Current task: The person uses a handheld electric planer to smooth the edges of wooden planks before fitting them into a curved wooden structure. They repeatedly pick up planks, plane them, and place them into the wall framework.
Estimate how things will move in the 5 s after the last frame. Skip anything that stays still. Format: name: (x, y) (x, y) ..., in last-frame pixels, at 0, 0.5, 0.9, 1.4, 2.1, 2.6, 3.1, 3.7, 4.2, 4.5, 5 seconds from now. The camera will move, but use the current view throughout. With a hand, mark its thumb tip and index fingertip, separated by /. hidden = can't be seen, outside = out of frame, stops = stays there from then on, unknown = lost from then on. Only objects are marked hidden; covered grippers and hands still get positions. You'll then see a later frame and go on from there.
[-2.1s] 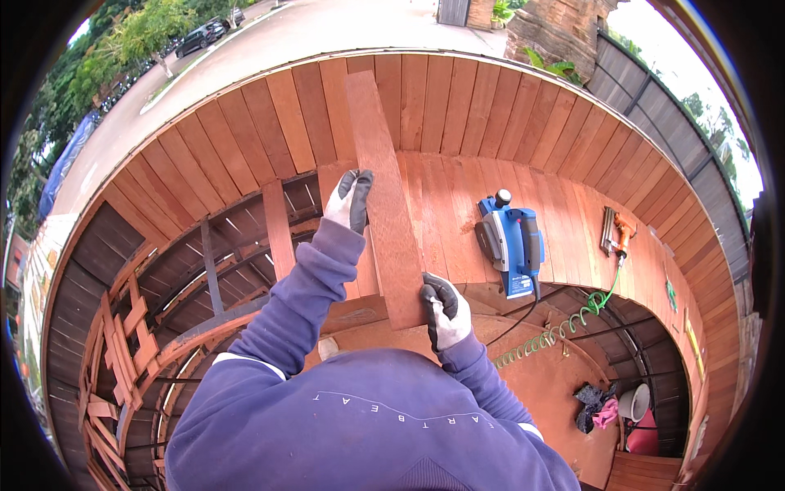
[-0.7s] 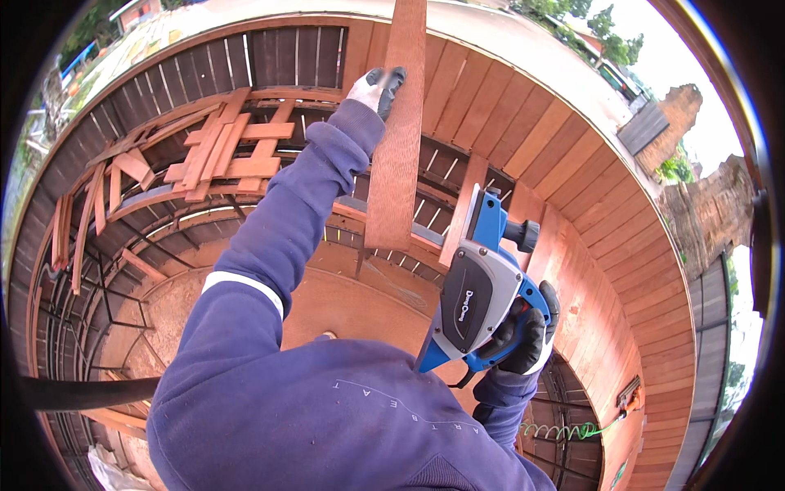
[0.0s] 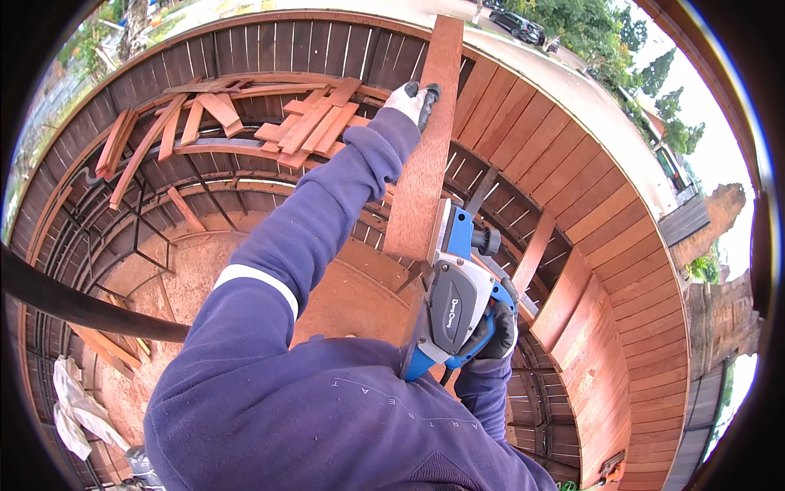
reddish wooden plank, pale face: (428, 137) (446, 171) (459, 203) (467, 223) (479, 230) (483, 235) (483, 242) (449, 219) (485, 212) (537, 181) (560, 187)
blue electric planer: (456, 298) (467, 297) (479, 297) (500, 287) (547, 241) (566, 218) (588, 195) (604, 293) (551, 435) (519, 463) (494, 465)
left hand: (431, 83)/(428, 91) (447, 129)/(449, 126) (460, 171)/(465, 169) (461, 212)/(469, 209) (469, 239)/(470, 215) (475, 251)/(469, 238) (474, 259)/(472, 235) (454, 173)/(456, 176) (508, 189)/(508, 186) (577, 174)/(570, 165) (550, 128)/(545, 132)
right hand: (505, 302)/(507, 280) (514, 310)/(515, 285) (526, 314)/(531, 290) (548, 305)/(553, 281) (591, 270)/(592, 244) (609, 249)/(610, 222) (627, 226)/(627, 201) (646, 317)/(653, 305) (574, 449)/(585, 450) (543, 469)/(550, 473) (517, 470)/(523, 472)

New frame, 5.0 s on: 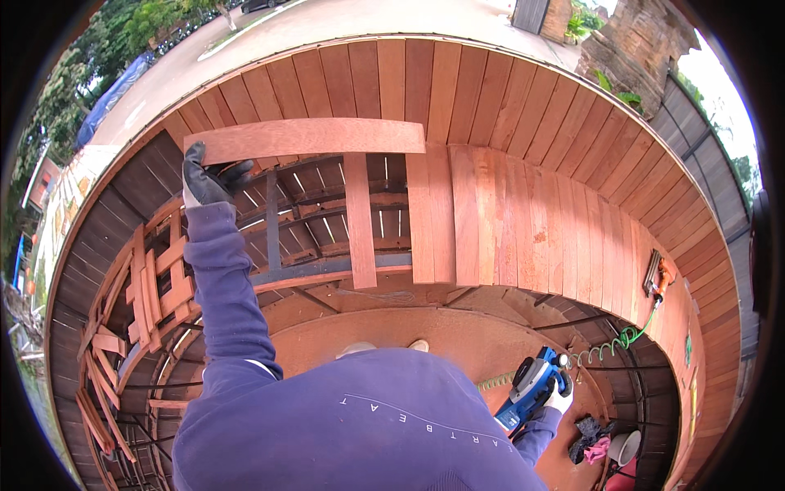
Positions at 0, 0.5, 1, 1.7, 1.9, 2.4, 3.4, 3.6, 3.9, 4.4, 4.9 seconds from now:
reddish wooden plank, pale face: (307, 136) (376, 198) (382, 212) (398, 212) stops
blue electric planer: (530, 388) (513, 379) (509, 384) (509, 388) (507, 387) (535, 383) (556, 257) (554, 259) (562, 260) stops
left hand: (199, 143)/(216, 138) (306, 253)/(322, 239) (383, 266)/(391, 258) (404, 273)/(408, 265) (405, 268)/(409, 263) (411, 272)/(415, 275) (413, 299)/(416, 304) (402, 317)/(402, 323) (361, 328)/(360, 328) (409, 347)/(404, 347) (422, 431)/(425, 422)
right hand: (554, 377)/(565, 371) (523, 378)/(532, 369) (513, 390)/(521, 381) (507, 398)/(514, 390) (506, 397)/(512, 389) (548, 379)/(561, 370) (572, 238)/(581, 222) (577, 238)/(595, 219) (490, 350)/(519, 344) (332, 470)/(324, 468) outside

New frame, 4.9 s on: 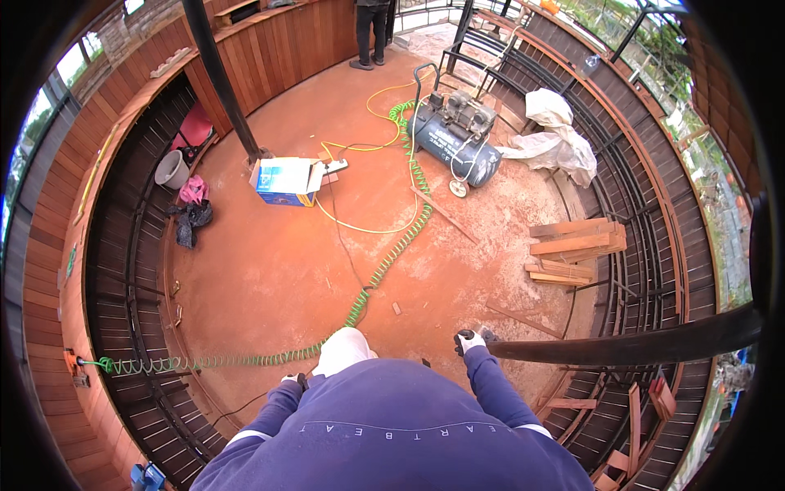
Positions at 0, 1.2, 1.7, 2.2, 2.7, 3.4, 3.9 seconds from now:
left hand: (305, 379)/(301, 382) (348, 241)/(347, 247) (330, 134)/(331, 141) (364, 192)/(364, 201) (425, 249)/(424, 256) (408, 304)/(412, 308) (338, 414)/(338, 408)
right hand: (457, 335)/(456, 335) (457, 195)/(465, 198) (427, 112)/(437, 107) (436, 122)/(442, 119) (326, 164)/(327, 162) (325, 204)/(327, 201) (207, 333)/(209, 334)

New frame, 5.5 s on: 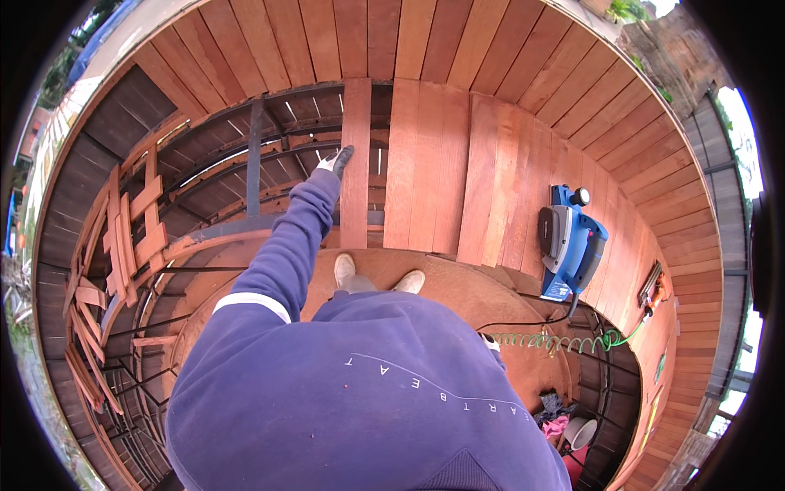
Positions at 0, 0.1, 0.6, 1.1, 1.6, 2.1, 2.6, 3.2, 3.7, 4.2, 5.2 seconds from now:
reddish wooden plank: (356, 163) (358, 163) (372, 165) (378, 163) (378, 165) (375, 162) (376, 162) (374, 165) (376, 164) (377, 164) (354, 167)
left hand: (344, 148)/(345, 153) (351, 148)/(352, 155) (372, 154)/(367, 166) (379, 150)/(374, 160) (379, 149)/(372, 156) (376, 147)/(371, 160) (375, 148)/(371, 158) (377, 148)/(371, 159) (378, 147)/(371, 152) (375, 146)/(371, 152) (348, 149)/(347, 155)
right hand: (470, 338)/(474, 337) (475, 323)/(476, 321) (453, 352)/(456, 349) (449, 353)/(450, 351) (452, 349)/(452, 348) (451, 342)/(451, 341) (449, 345)/(450, 344) (450, 337)/(452, 334) (451, 335)/(452, 335) (447, 335)/(449, 336) (454, 321)/(455, 320)

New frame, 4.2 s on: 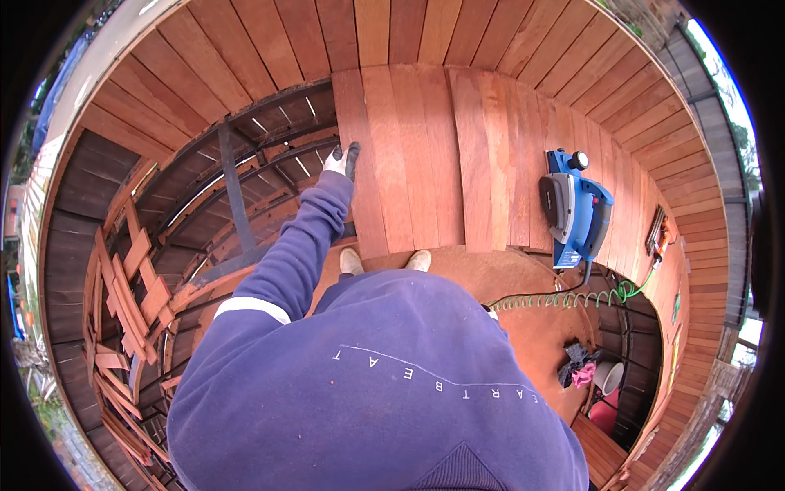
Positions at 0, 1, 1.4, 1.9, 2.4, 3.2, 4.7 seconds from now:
reddish wooden plank: (361, 162) (339, 172) (392, 147) (405, 151) (389, 149) (387, 148) (408, 175)
left hand: (354, 143)/(351, 149) (327, 154)/(327, 159) (386, 135)/(382, 143) (378, 141)/(376, 138) (375, 158)/(377, 145) (377, 160)/(378, 145) (285, 281)/(277, 263)
right hand: (465, 310)/(467, 310) (469, 297)/(470, 295) (426, 241)/(454, 194) (408, 223)/(435, 185) (398, 218)/(422, 181) (393, 218)/(416, 184) (431, 164)/(433, 137)

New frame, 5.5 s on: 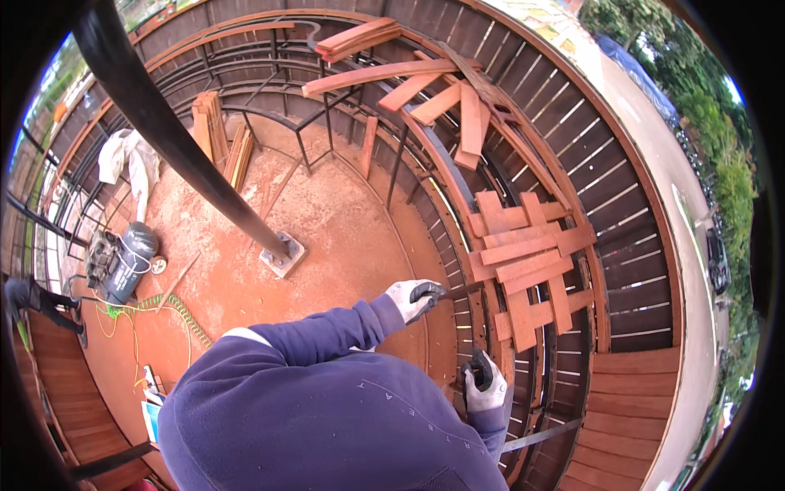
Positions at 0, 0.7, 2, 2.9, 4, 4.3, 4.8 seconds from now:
dark reddish wooden plank: (356, 34) (356, 34) (327, 50) (203, 209) (269, 485) outside outside
left hand: (432, 301)/(440, 293) (257, 227)/(259, 228) (310, 329)/(315, 330) (260, 312)/(273, 304) outside outside outside
right hand: (468, 370)/(482, 351) (362, 98)/(363, 71) (320, 48)/(323, 39) (196, 106)/(184, 114) (238, 412)/(228, 451) (304, 483)/outside outside

